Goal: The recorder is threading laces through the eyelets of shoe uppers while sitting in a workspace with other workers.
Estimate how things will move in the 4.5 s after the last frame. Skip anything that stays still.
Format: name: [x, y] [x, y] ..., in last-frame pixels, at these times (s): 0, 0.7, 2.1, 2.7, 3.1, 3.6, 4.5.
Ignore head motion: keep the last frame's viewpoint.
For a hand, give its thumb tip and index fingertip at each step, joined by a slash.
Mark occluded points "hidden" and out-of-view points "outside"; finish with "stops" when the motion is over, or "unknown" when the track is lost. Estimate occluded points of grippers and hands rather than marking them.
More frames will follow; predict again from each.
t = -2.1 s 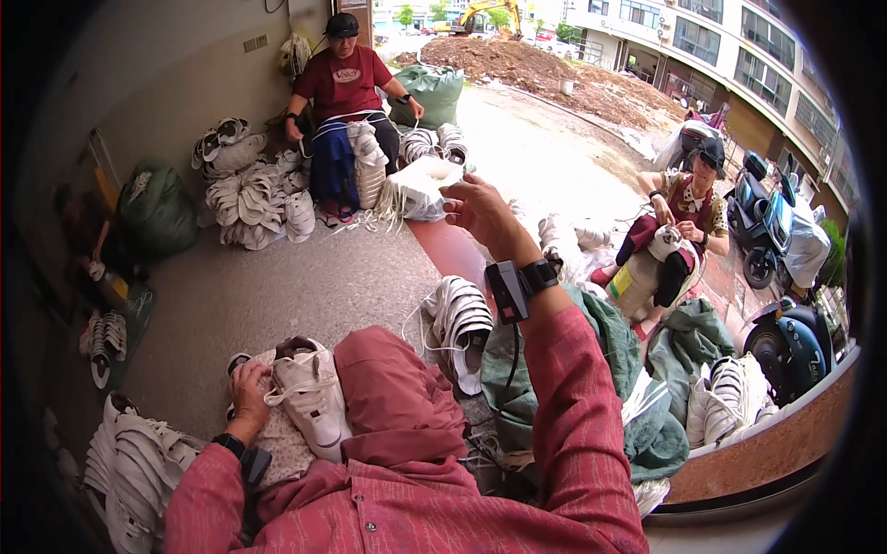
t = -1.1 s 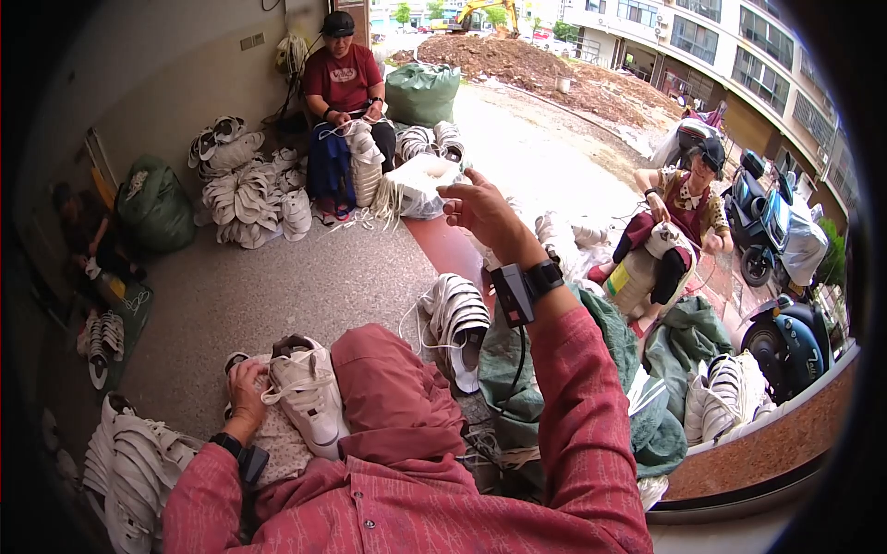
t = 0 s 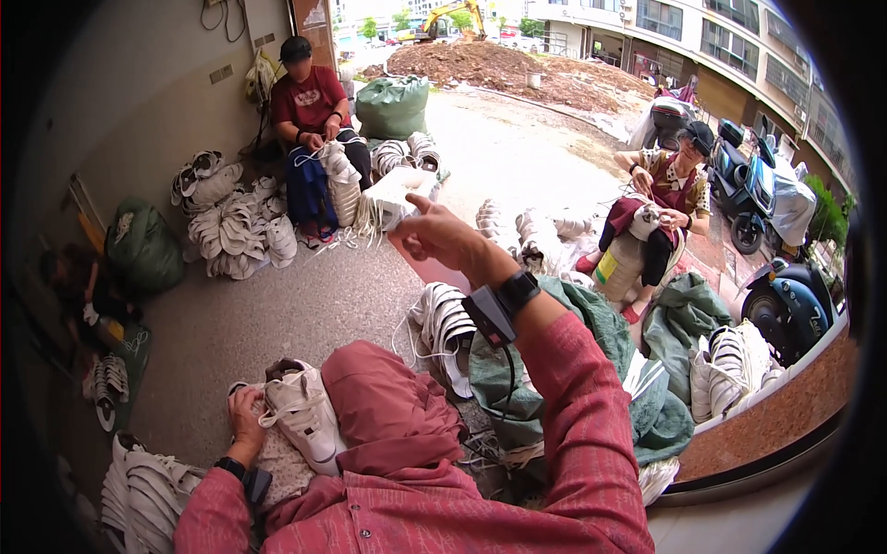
right hand: [395, 235]/[402, 198] [421, 362]/[416, 333] [368, 218]/[381, 186] [384, 378]/[378, 341] [386, 413]/[381, 373] stops

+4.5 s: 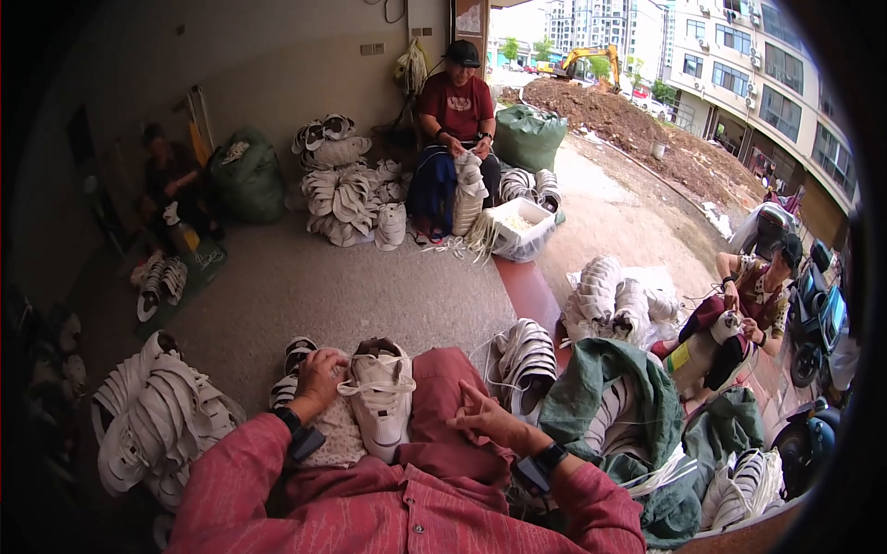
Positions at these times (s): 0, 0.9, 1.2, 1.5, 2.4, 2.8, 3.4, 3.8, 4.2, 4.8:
stack of laced white shoe uppers: [381, 397] [381, 397] [381, 397] [381, 397] [381, 397] [381, 397] [390, 402] [395, 394] [419, 405] [385, 401]
left hand: [344, 373]/[343, 365] [336, 373]/[336, 364] [337, 374]/[336, 364] [338, 374]/[337, 365] [344, 369]/[344, 359] [370, 345]/[370, 334] [382, 332]/[388, 333] [378, 336]/[387, 351] [402, 370]/[394, 351] [366, 351]/[377, 353]
right hand: [454, 424]/[464, 385] [542, 209]/[543, 203] [542, 189]/[546, 179] [530, 238]/[545, 216] [517, 309]/[509, 299] [433, 356]/[435, 351] [398, 347]/[397, 350] [441, 356]/[424, 338] [480, 375]/[468, 353] [415, 378]/[397, 349]

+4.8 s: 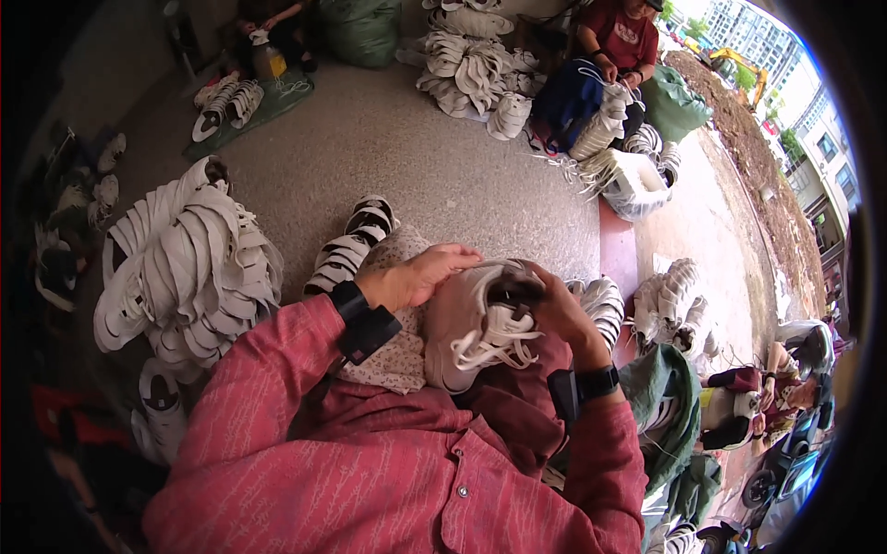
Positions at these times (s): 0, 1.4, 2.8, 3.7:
stack of laced white shoe uppers: [478, 325] [534, 321] hidden hidden
white shoe upper with brown tongue loops: hidden [318, 150] [456, 328] [465, 327]
left hand: [476, 256]/[484, 261] [367, 97]/[415, 106] [472, 267]/[486, 258] [480, 274]/[478, 264]
right hand: [519, 311]/[511, 268] [604, 317]/[601, 294] [486, 279]/[491, 250] [479, 280]/[492, 263]

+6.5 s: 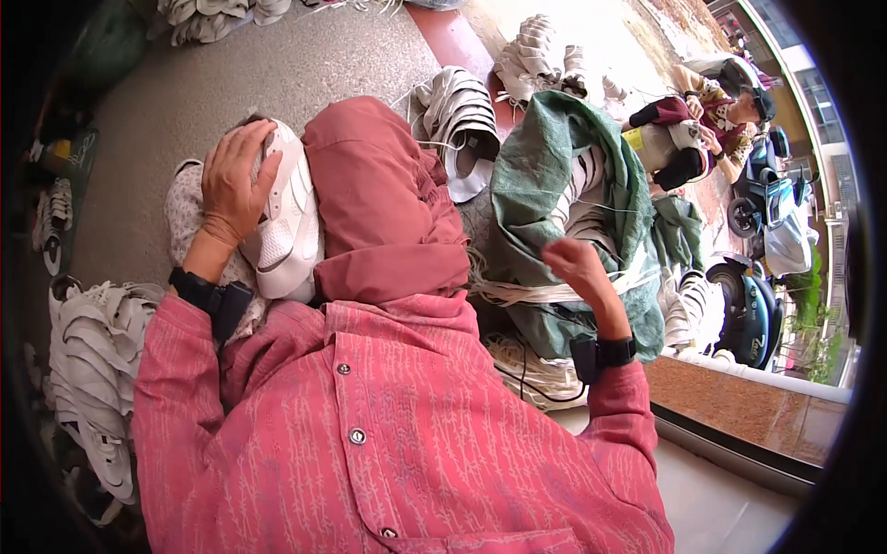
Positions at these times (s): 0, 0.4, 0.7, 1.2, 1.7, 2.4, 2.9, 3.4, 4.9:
white shoelace: hidden hidden hidden [584, 287] [615, 233] [163, 248] [256, 208] [301, 205] [299, 215]
left hand: [275, 155]/[270, 124] [274, 153]/[269, 122] [276, 154]/[268, 123] [274, 154]/[268, 123] [279, 157]/[270, 114] [55, 344]/[77, 367] [93, 319]/[92, 307] [103, 270]/[107, 253] [248, 121]/[246, 122]
right hand: [544, 257]/[543, 256] [538, 288]/[539, 300] [551, 292]/[552, 296] [574, 277]/[569, 286] [570, 226]/[564, 226] [385, 127]/[392, 159] [619, 108]/[597, 92] [636, 128]/[628, 119] [286, 126]/[291, 99]

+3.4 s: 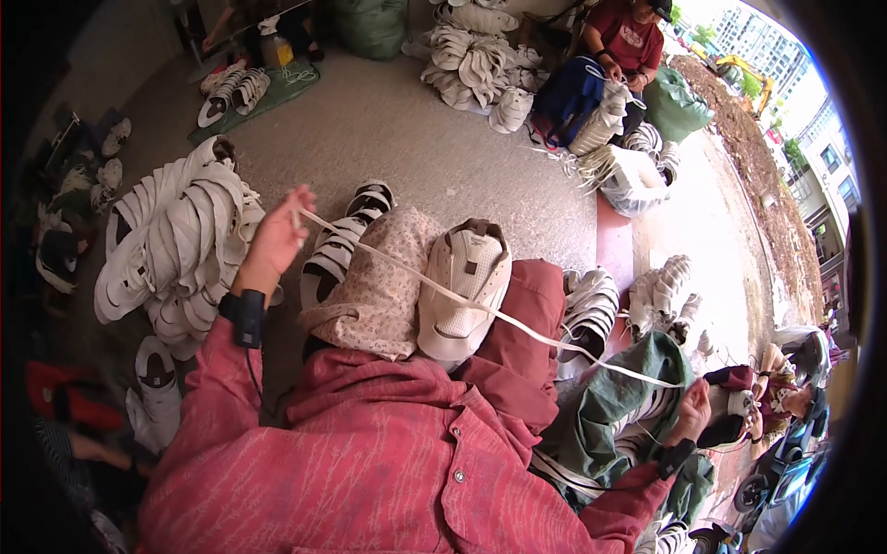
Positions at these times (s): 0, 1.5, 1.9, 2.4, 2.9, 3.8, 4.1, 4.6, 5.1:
white shoelace: [478, 307] [462, 310] [457, 308] [459, 314] [464, 313] [458, 315] [460, 314] [465, 306] [465, 303]
left hand: [294, 195]/[305, 189] [483, 221]/[475, 216] [376, 166]/[367, 147] [460, 300]/[462, 296] [462, 306]/[464, 301] [389, 270]/[391, 251] unknown
right hand: [706, 384]/[704, 375] [500, 245]/[513, 228] [508, 308]/[512, 293] [486, 314]/[490, 311] [482, 319]/[484, 316] [493, 318]/[505, 290] [500, 322]/[502, 311] [481, 313]/[485, 310] [480, 343]/[486, 331]

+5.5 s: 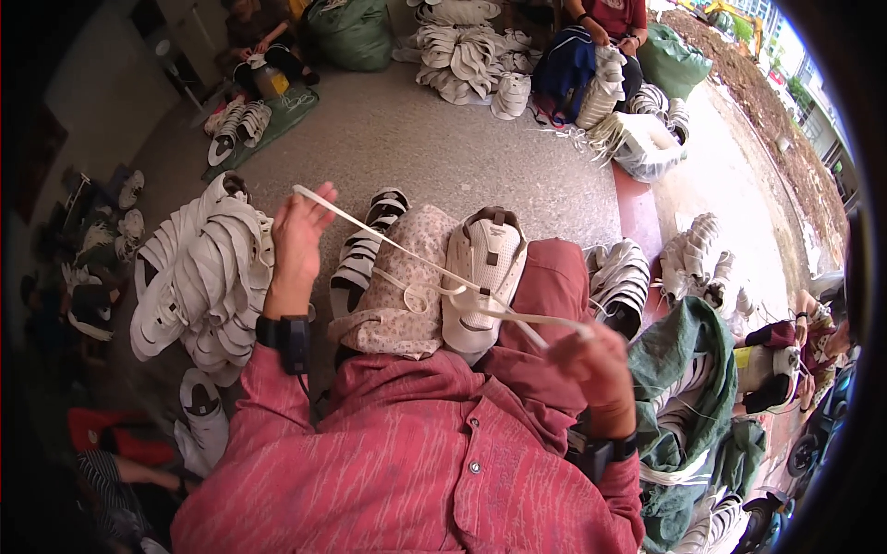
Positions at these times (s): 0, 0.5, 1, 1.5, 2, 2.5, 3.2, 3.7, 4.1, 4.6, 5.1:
white shoelace: [480, 291] [483, 290] [484, 291] [484, 291] [493, 300] [492, 297] [496, 289] [496, 290] [504, 291] [503, 296] [485, 289]
left hand: [299, 191]/[309, 189] [303, 206]/[308, 195] [181, 251]/[179, 243] [234, 208]/[241, 197] [495, 278]/[500, 275] [495, 283]/[497, 286] [492, 288]/[495, 287] [494, 289]/[495, 286] [490, 283]/[497, 285] [501, 282]/[509, 276] [493, 230]/[492, 234]
right hand: [587, 335]/[578, 358] [771, 386]/[767, 397] [736, 396]/[732, 399] [656, 299]/[653, 285] [511, 314]/[513, 315] [504, 312]/[508, 316] [498, 307]/[503, 310] [496, 300]/[507, 290] [507, 306]/[509, 280] [507, 290]/[513, 279] [507, 300]/[509, 284]

